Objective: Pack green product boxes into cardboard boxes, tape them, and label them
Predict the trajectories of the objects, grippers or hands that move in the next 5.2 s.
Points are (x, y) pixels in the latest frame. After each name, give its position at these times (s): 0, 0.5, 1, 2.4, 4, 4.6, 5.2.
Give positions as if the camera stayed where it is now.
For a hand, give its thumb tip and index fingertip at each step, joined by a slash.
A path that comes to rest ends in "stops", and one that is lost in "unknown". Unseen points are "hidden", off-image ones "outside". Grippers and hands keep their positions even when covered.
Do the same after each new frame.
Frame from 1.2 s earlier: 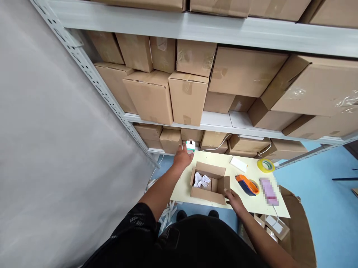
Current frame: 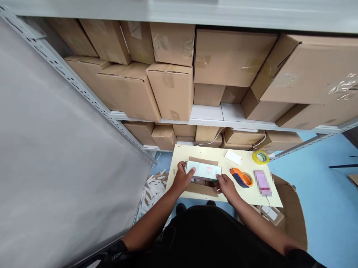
small cardboard shipping box: (201, 183) (201, 183) (202, 180) (165, 238) outside outside outside
green product box: (203, 170) (202, 176) (201, 179) (168, 230) outside outside outside
left hand: (193, 168)/(186, 161) (191, 172)/(190, 171) (187, 179)/(182, 169) outside unknown
right hand: (217, 174)/(215, 178) (214, 177)/(216, 180) (215, 181)/(218, 183) (181, 207)/(180, 205) outside outside outside

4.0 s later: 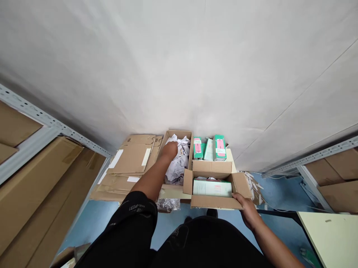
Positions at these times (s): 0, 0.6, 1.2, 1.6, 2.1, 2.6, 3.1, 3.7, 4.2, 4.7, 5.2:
small cardboard shipping box: (213, 186) (212, 189) (211, 199) (210, 199) (234, 210) (335, 266) outside outside outside outside outside
green product box: (212, 188) (211, 188) (212, 203) (209, 204) (229, 215) (317, 264) outside outside hidden hidden hidden
crumpled white packing paper: (178, 153) (207, 180) (213, 196) (210, 200) (234, 212) outside outside outside outside outside hidden
flat white paper sheet: (177, 164) (191, 159) (200, 174) (187, 160) (175, 161) (175, 161) hidden hidden hidden hidden hidden
left hand: (177, 148)/(177, 146) (197, 182)/(201, 177) (201, 190)/(204, 178) (185, 162)/(187, 157) (197, 178)/(196, 173) (302, 250)/(291, 225) outside/(357, 260) outside outside outside outside
right hand: (233, 193)/(232, 196) (229, 191)/(228, 190) (229, 204)/(227, 203) (232, 210)/(231, 204) (258, 226)/(255, 221) outside outside outside outside outside outside

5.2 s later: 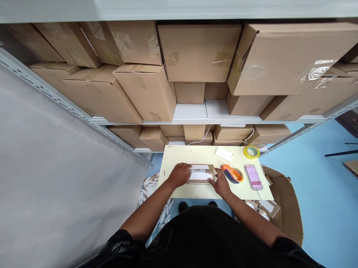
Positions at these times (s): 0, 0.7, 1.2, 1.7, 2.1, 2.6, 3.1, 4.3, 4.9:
orange and blue tape dispenser: (232, 173) (231, 172) (226, 168) (202, 171) (199, 171) (204, 172) (205, 173) (225, 172) (232, 175)
left hand: (190, 172)/(193, 167) (190, 178)/(195, 174) (191, 176)/(196, 174) (188, 165)/(192, 168) (187, 165)/(189, 167) (182, 167)/(184, 169) (179, 173)/(182, 173) (195, 184)/(191, 165) (194, 185)/(190, 165)
right hand: (209, 178)/(212, 169) (230, 177)/(233, 174) (227, 171)/(230, 173) (205, 173)/(207, 172) (199, 170)/(207, 173) (203, 172)/(211, 174) (203, 172)/(211, 174) (221, 171)/(231, 174) (228, 174)/(237, 177)

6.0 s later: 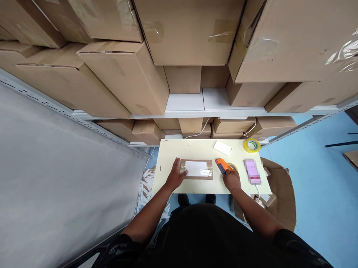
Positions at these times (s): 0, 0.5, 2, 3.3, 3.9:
small cardboard shipping box: (197, 169) (197, 170) (199, 165) (192, 158) (193, 164)
orange and blue tape dispenser: (226, 168) (227, 168) (222, 188) hidden (211, 192)
left hand: (185, 171)/(180, 159) (185, 170)/(184, 165) (217, 175)/(215, 177) (208, 164)/(208, 160) (195, 159)/(200, 147)
right hand: (224, 175)/(224, 171) (209, 172)/(208, 169) (223, 192)/(225, 197) unknown

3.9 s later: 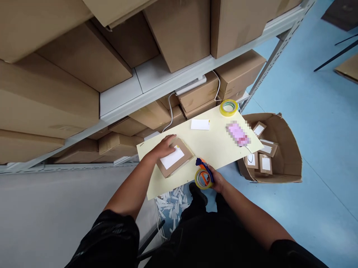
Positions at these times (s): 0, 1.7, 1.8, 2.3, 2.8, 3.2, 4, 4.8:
small cardboard shipping box: (173, 156) (178, 149) (181, 150) (178, 148) (179, 144) (180, 152) (175, 149) (177, 160)
orange and blue tape dispenser: (204, 174) hidden (202, 171) (205, 154) (209, 172) (201, 160) (208, 186) (206, 158)
left hand: (174, 150)/(176, 136) (192, 163)/(172, 153) (194, 167)/(176, 155) (179, 162)/(176, 145) (184, 157)/(174, 142) (186, 177)/(179, 160) (193, 159)/(179, 143) (170, 182)/(180, 161)

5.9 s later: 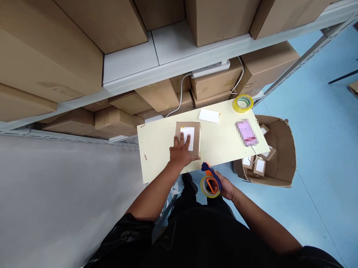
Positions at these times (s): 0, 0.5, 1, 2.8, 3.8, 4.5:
orange and blue tape dispenser: (211, 182) (215, 174) (219, 167) (224, 140) stops
left hand: (200, 157)/(189, 135) (202, 153)/(188, 133) (205, 152)/(188, 133) (173, 134)/(176, 141) (175, 147)/(172, 150) (169, 152)/(170, 150)

